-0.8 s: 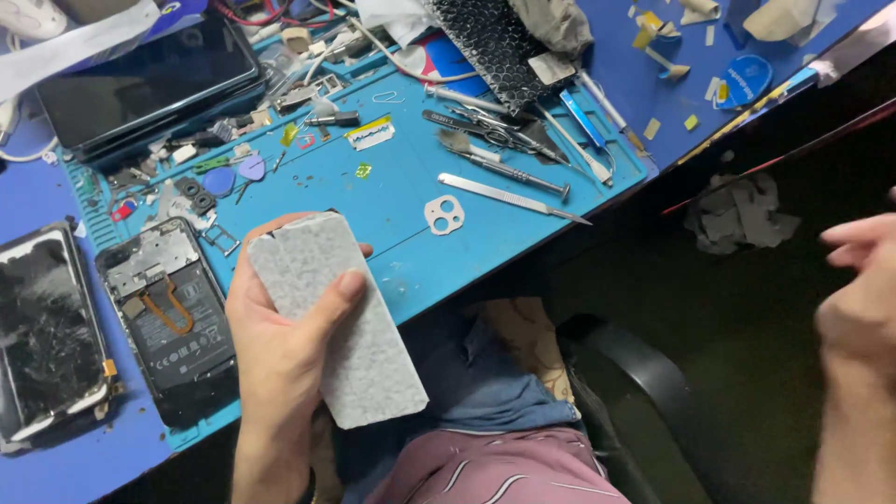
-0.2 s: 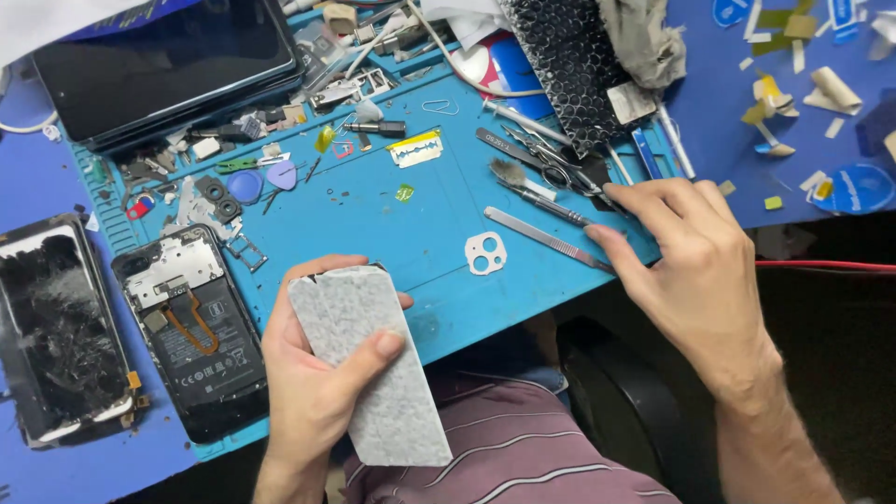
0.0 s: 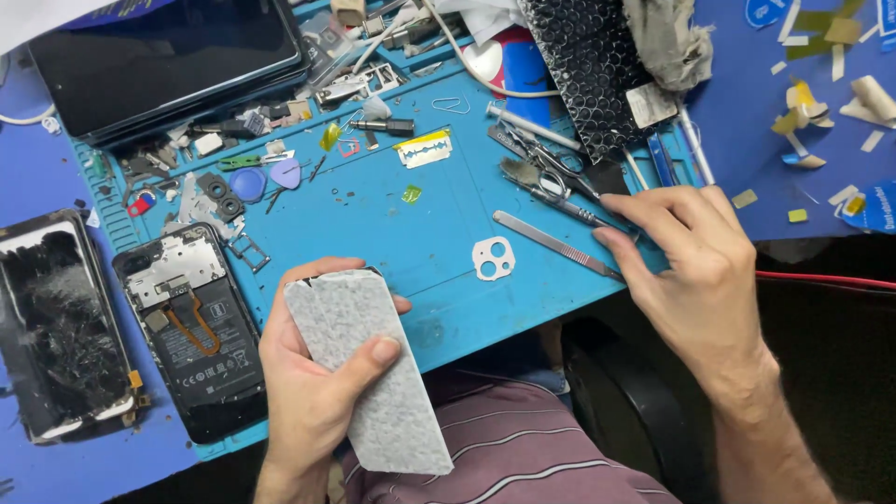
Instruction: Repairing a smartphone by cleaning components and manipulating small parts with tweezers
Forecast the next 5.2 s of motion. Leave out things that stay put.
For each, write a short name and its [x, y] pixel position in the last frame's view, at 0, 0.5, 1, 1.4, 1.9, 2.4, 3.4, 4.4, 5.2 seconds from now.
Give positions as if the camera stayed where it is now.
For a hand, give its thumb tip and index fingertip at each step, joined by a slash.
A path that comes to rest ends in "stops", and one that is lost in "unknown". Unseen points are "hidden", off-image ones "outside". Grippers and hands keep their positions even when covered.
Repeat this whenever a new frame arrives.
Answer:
phone covered in grey-white film: [368, 371] [364, 376] [356, 385] [357, 390] [359, 387] [360, 386] [362, 385] stops
small metal scissors: [546, 167] [546, 167] [546, 167] [539, 156] [670, 118] [604, 170] [598, 193] stops
blue tweezers: [661, 160] [661, 160] [661, 160] [661, 160] [661, 160] [661, 160] [661, 160] [657, 175] [632, 193]
left hand: [399, 338]/[354, 270] [394, 345]/[354, 274] [395, 354]/[354, 280] [395, 358]/[354, 284] [397, 358]/[356, 284] [397, 356]/[353, 282] [396, 356]/[352, 284] [400, 357]/[356, 286] [386, 341]/[349, 284]
right hand: [602, 224]/[607, 198] [674, 199]/[675, 204] [553, 212]/[559, 167] [540, 201]/[566, 198] [713, 129]/[716, 122] [623, 172]/[623, 174] [678, 178]/[697, 157] [677, 223]/[672, 209] [687, 176]/[688, 161]

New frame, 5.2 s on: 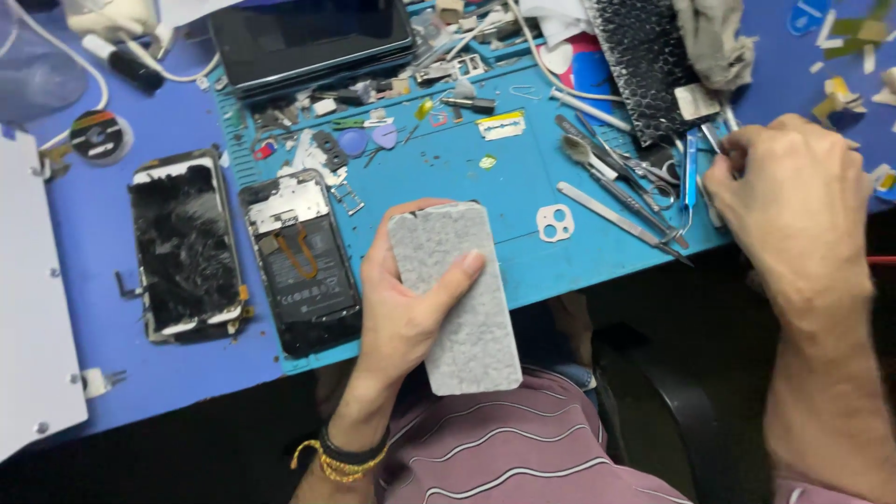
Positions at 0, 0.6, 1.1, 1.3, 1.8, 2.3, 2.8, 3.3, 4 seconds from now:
phone covered in grey-white film: [456, 298] [449, 312] [442, 315] [440, 314] [441, 325] [425, 338] stops
flat-handled metal scalpel: [713, 141] [777, 285] [614, 239] [604, 244] [603, 214] [507, 223] [497, 225] [496, 227] [505, 226]
left hand: [478, 257]/[447, 213] [472, 272]/[442, 228] [459, 277]/[435, 234] [457, 277]/[433, 231] [457, 281]/[427, 213] [436, 284]/[424, 243] [433, 286]/[422, 250] [432, 290]/[424, 252] [441, 288]/[431, 252]
right hand: [731, 163]/[731, 152] [712, 276]/[744, 269] [592, 233]/[606, 219] [589, 241]/[600, 221] [601, 208]/[607, 200] [523, 204]/[513, 198] [510, 201]/[503, 203] [506, 205]/[502, 206] [519, 201]/[512, 203]

